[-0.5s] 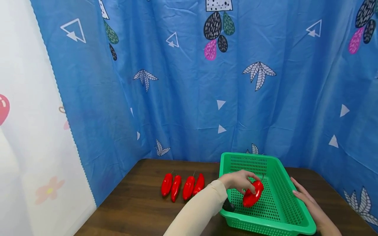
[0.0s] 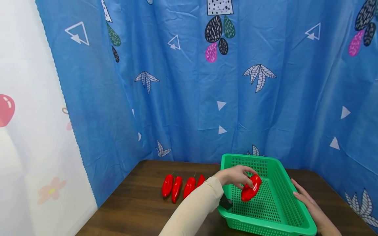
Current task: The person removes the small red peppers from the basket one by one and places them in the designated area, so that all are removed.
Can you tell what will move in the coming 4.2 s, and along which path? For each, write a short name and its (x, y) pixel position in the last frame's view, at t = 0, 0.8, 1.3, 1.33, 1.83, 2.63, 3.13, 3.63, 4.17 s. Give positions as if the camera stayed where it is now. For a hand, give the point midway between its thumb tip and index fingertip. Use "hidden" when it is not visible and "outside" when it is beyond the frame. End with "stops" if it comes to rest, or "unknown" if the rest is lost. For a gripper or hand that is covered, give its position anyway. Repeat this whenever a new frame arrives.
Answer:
small red pepper: (252, 188) (242, 177) (233, 175) (232, 174) (220, 170) (200, 171) (185, 172) (171, 174) (161, 178)
left hand: (257, 183) (247, 171) (238, 168) (237, 168) (224, 164) (202, 165) (186, 166) (171, 169) (161, 173)

